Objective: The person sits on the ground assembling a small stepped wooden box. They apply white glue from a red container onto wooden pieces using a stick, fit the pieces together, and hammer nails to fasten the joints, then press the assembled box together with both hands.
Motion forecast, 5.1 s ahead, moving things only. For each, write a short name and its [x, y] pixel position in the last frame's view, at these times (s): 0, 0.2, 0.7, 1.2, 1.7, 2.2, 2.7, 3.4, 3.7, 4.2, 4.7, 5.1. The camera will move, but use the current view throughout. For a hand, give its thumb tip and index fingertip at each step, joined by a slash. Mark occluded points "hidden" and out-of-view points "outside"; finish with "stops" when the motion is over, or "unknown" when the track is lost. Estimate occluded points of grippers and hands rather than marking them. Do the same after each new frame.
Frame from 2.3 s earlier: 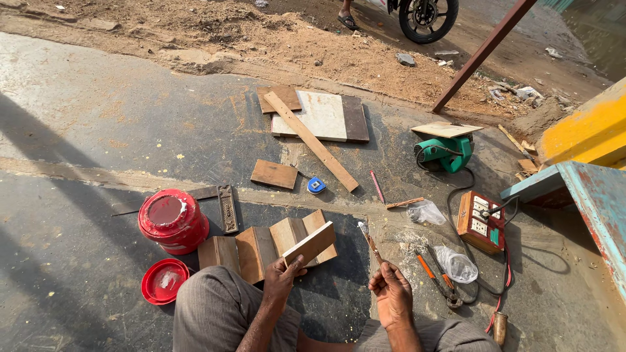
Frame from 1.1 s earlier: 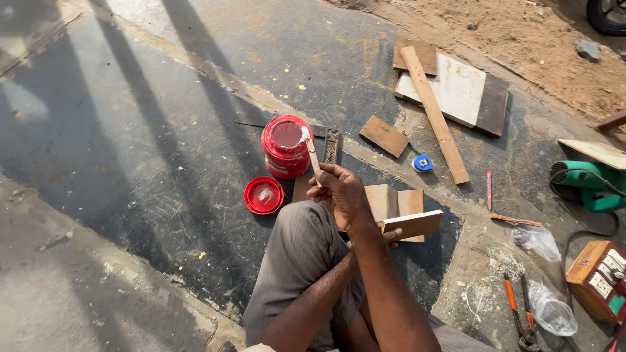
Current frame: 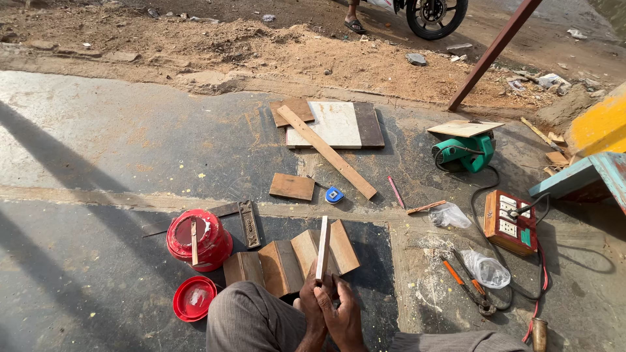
small plywood piece with white glued edge: [323, 249] [343, 253] [391, 232] [370, 242] [365, 244] stops
stepped wooden assembly: [291, 262] [291, 262] [291, 262] [291, 262] [291, 262] [292, 265] [294, 261] [318, 245] [302, 246] [283, 273] stops
left hand: [324, 276]/[325, 264] [339, 282]/[337, 265] [305, 272]/[305, 271] [313, 280]/[306, 278] [303, 275]/[301, 275] [299, 282]/[299, 288] [289, 279]/[304, 281] [318, 266]/[307, 258] [312, 267]/[298, 261] [302, 285]/[295, 286] [334, 225]/[325, 215] [323, 239]/[317, 232]
right hand: [319, 289]/[331, 276] [335, 286]/[342, 277] [380, 252]/[384, 259] [365, 265]/[368, 264] [369, 275]/[374, 271] [339, 266]/[335, 272] [335, 265]/[339, 277] [377, 259]/[369, 268] [365, 262]/[357, 272] [349, 275]/[342, 282] [344, 273]/[340, 280] [336, 273]/[331, 279]

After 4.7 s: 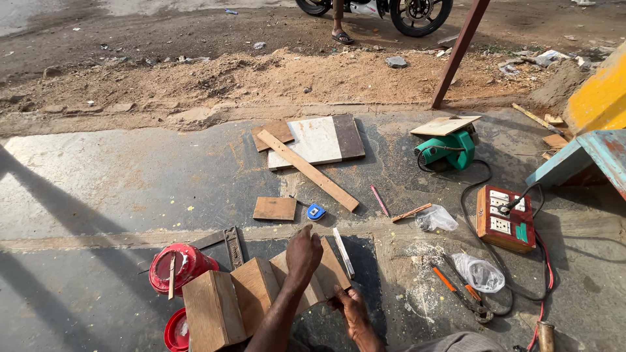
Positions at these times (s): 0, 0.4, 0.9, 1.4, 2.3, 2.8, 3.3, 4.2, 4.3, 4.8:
left hand: [316, 235]/[309, 226] [311, 250]/[307, 243] [305, 247]/[310, 244] [309, 241]/[312, 240] [307, 232]/[309, 233] [308, 233]/[311, 230] [307, 237]/[308, 231] [292, 238]/[287, 245] stops
right hand: [334, 282]/[333, 290] [327, 283]/[324, 289] [330, 298]/[333, 316] [370, 275]/[360, 278] [347, 267]/[343, 268] [347, 272]/[341, 277] stops

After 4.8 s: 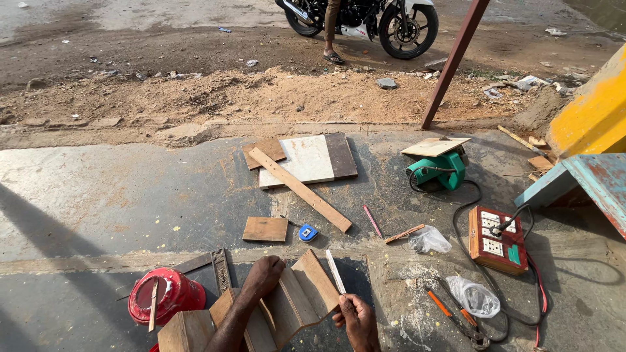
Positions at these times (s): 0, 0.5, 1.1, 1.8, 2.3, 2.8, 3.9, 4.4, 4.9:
stepped wooden assembly: [251, 311] [250, 311] [250, 312] [249, 319] [241, 328] [231, 329] [224, 339] [226, 335] [228, 334]
left hand: [285, 259]/[278, 272] [284, 259]/[277, 275] [285, 261]/[277, 275] [286, 263]/[278, 275] [280, 267]/[277, 272] [279, 271]/[275, 277] [269, 280]/[265, 281] stops
right hand: [343, 296]/[336, 301] [342, 295]/[335, 301] [342, 296]/[335, 303] [341, 301]/[338, 293] [362, 305]/[358, 302] [338, 305]/[346, 293] [322, 324]/[322, 309] [321, 324]/[322, 311] [325, 329]/[315, 316]

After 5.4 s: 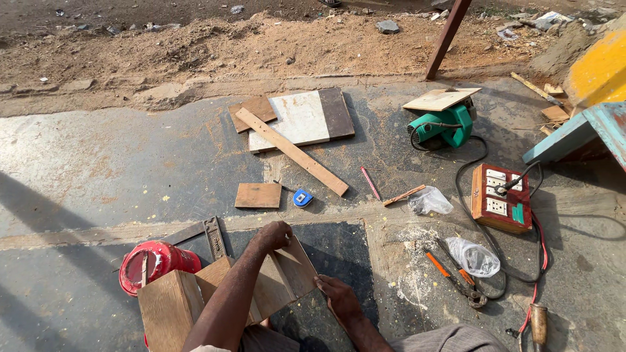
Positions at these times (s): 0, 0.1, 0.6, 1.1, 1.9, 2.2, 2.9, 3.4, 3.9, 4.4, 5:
stepped wooden assembly: [227, 293] [227, 293] [228, 293] [229, 292] [226, 295] [227, 294] [221, 302] [218, 305] [215, 309] [206, 313] [210, 315]
left hand: [290, 245]/[294, 236] [291, 245]/[295, 235] [291, 245]/[296, 237] [291, 244]/[297, 237] [291, 241]/[299, 235] [301, 237]/[294, 233] [299, 238]/[293, 233] [293, 237]/[286, 229] [316, 291]/[304, 268] [312, 298]/[302, 273] [310, 297]/[301, 273]
right hand: [325, 289]/[314, 276] [326, 289]/[314, 277] [325, 282]/[315, 276] [326, 286]/[315, 275] [319, 283]/[314, 274] [321, 285]/[314, 274] [322, 286]/[314, 278] [322, 289]/[313, 281] [321, 297]/[317, 286] [404, 239]/[402, 229] [467, 265]/[460, 257]

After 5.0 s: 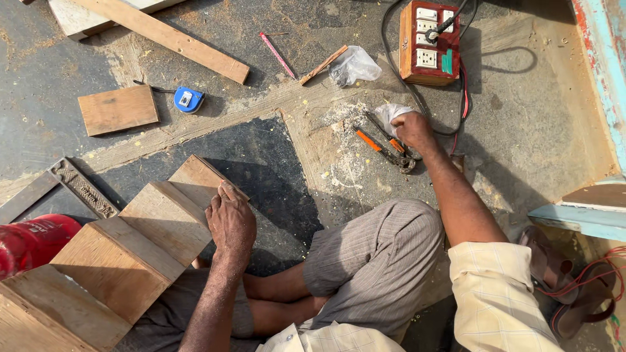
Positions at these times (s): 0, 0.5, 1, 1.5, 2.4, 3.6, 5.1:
stepped wooden assembly: [117, 264] [117, 260] [117, 259] [118, 258] [128, 247] [139, 232] [140, 231]
clear plastic bag with round tub of nails: [394, 118] [397, 121] [395, 121] [405, 120] stops
small metal nail: hidden hidden hidden [416, 124] [257, 169] [255, 174] hidden
left hand: [238, 203]/[220, 181] [237, 205]/[221, 182] [238, 205]/[223, 181] [239, 204]/[223, 181] [251, 201]/[225, 173] [250, 178]/[223, 160] [256, 188]/[258, 181]
right hand: [394, 126]/[388, 120] [399, 122]/[401, 122] [399, 126]/[402, 124] [404, 127]/[406, 120] [256, 178]/[250, 171] [246, 174]/[251, 171] [265, 167]/[271, 151]

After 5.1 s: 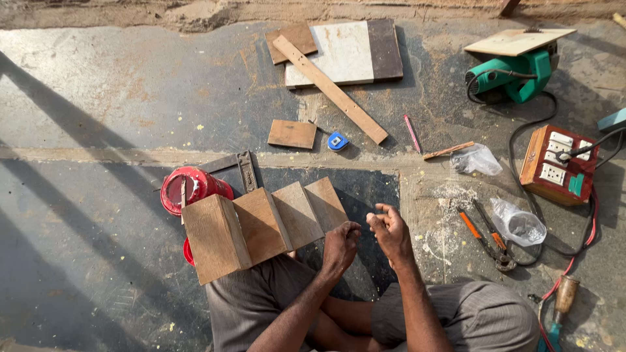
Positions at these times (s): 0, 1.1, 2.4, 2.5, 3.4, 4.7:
stepped wooden assembly: [262, 225] [261, 223] [245, 233] [244, 232] [244, 234] [253, 231]
left hand: [354, 231]/[357, 226] [346, 201]/[345, 203] [330, 221]/[332, 221] [331, 221]/[331, 221] [332, 222]/[334, 221] [339, 216]/[337, 217]
right hand: [370, 216]/[377, 207] [355, 215]/[358, 214] [342, 236]/[345, 230] [342, 237]/[344, 231] [344, 233]/[346, 236] [346, 227]/[347, 226]

